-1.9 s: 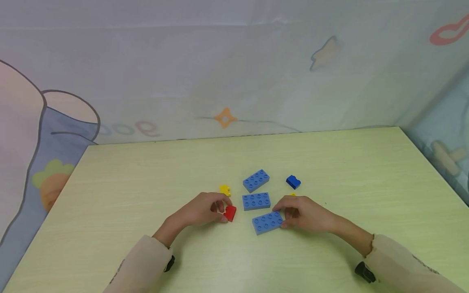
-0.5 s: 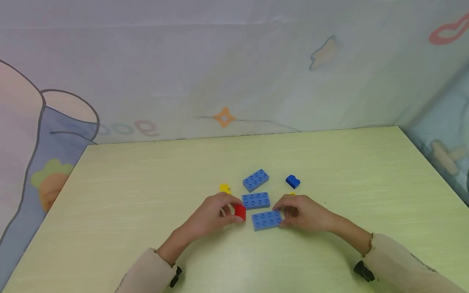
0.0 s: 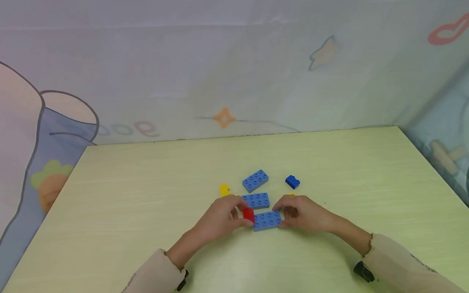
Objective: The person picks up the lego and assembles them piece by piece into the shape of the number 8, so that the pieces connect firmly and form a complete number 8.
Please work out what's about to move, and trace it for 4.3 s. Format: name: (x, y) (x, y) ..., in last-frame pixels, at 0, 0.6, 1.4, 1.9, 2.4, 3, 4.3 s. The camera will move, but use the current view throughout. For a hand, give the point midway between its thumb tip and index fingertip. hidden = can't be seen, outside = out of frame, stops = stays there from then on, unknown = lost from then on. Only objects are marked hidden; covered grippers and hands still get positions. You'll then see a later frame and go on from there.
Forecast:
left hand: (249, 213) (254, 215) stops

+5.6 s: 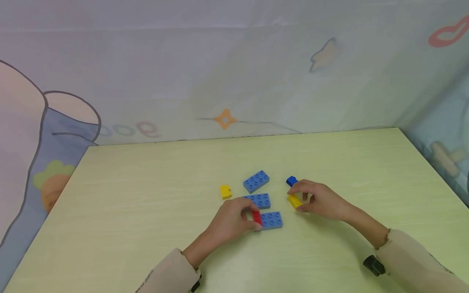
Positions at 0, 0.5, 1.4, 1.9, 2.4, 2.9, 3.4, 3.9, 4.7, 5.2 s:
small yellow brick: (295, 201) (295, 201) (291, 207) (284, 213) (281, 214) stops
right hand: (288, 199) (287, 199) (285, 205) (278, 210) (275, 212) stops

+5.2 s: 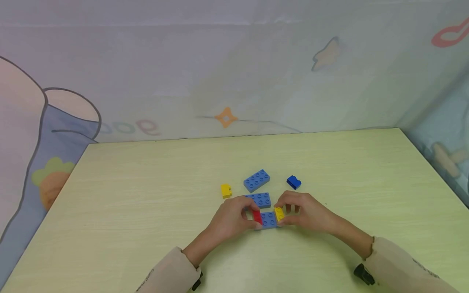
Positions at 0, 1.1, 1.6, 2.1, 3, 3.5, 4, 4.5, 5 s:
light blue eight-stud brick: (259, 200) (259, 200) (259, 200) (259, 200) (259, 200) (257, 201) (255, 201) (258, 204) (265, 213)
left hand: (257, 215) (257, 215) (252, 207) (247, 200) (247, 198) (248, 199) (245, 198) (246, 203) (254, 211)

